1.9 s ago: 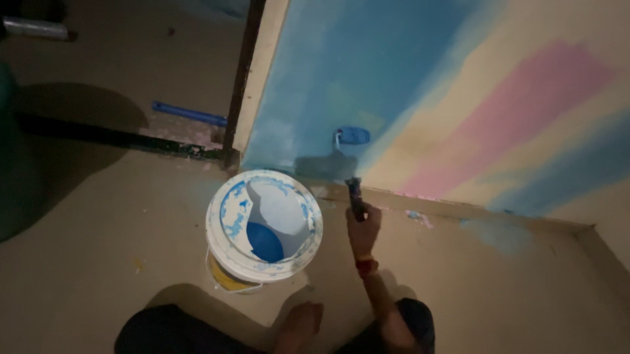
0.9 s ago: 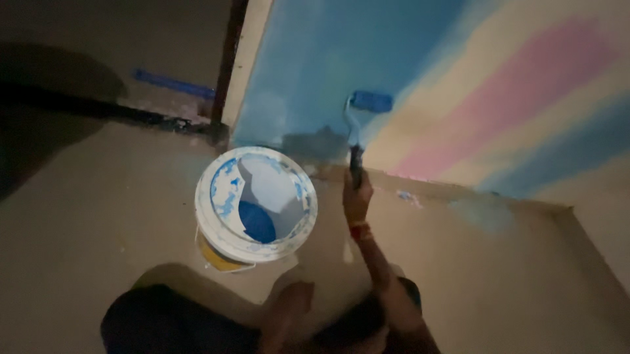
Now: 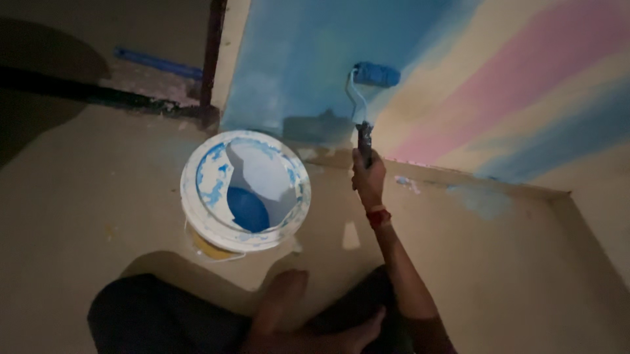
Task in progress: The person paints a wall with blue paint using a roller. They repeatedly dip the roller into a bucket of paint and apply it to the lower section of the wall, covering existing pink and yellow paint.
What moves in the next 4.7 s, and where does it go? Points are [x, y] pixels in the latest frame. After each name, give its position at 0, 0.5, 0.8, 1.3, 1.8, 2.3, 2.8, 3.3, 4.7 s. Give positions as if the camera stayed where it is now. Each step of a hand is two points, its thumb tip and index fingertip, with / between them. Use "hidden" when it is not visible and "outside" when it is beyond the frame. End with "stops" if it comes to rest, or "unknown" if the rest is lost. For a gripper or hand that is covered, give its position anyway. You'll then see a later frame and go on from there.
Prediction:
small blue paint roller: [364, 110] [352, 126] [372, 102] [352, 130] [363, 121] [371, 108] [353, 128] [358, 118] [358, 137]
right hand: [355, 151]/[355, 158] [351, 161]/[346, 165] [358, 141]/[358, 149] [344, 163]/[345, 168] [354, 159]/[352, 161] [360, 146]/[362, 152] [341, 160]/[342, 166] [343, 154]/[347, 158] [347, 167]/[347, 173]

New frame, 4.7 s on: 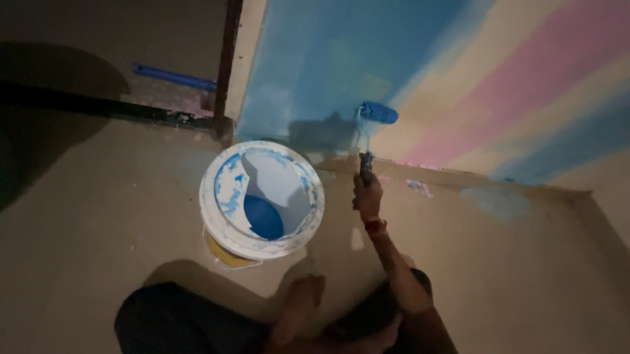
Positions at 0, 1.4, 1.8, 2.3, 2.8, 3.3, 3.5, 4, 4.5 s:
small blue paint roller: [367, 143] [374, 138] [381, 132] [379, 132] [373, 115] [423, 26] [443, 3] [341, 147] [352, 143]
left hand: [319, 290]/[320, 289] [312, 291]/[312, 290] [309, 292]/[308, 291] [308, 292]/[307, 290] [312, 291]/[311, 289] [318, 290]/[318, 287] [317, 293]/[316, 289] [308, 294]/[308, 290] [297, 278]/[299, 274]
right hand: [357, 173]/[358, 178] [363, 171]/[367, 174] [370, 168]/[374, 173] [366, 162]/[374, 163] [357, 146]/[358, 151] [406, 78]/[411, 80] [418, 46]/[422, 49] [333, 178]/[341, 177] [343, 183]/[346, 180]

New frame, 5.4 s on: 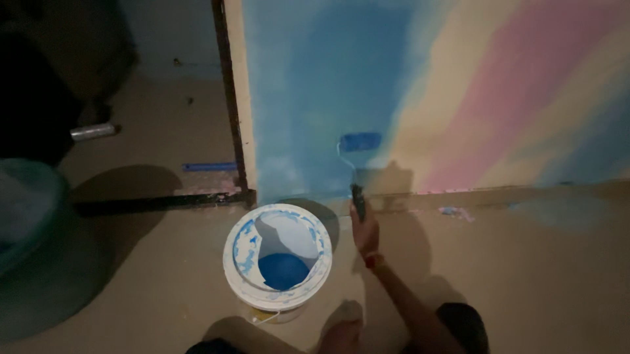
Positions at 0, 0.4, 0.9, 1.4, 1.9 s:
small blue paint roller: [354, 172] [366, 158] [359, 182] [362, 157] [369, 130]
right hand: [353, 207]/[358, 198] [360, 190]/[361, 192] [361, 219]/[362, 203] [362, 195]/[366, 189] [370, 170]/[371, 177]

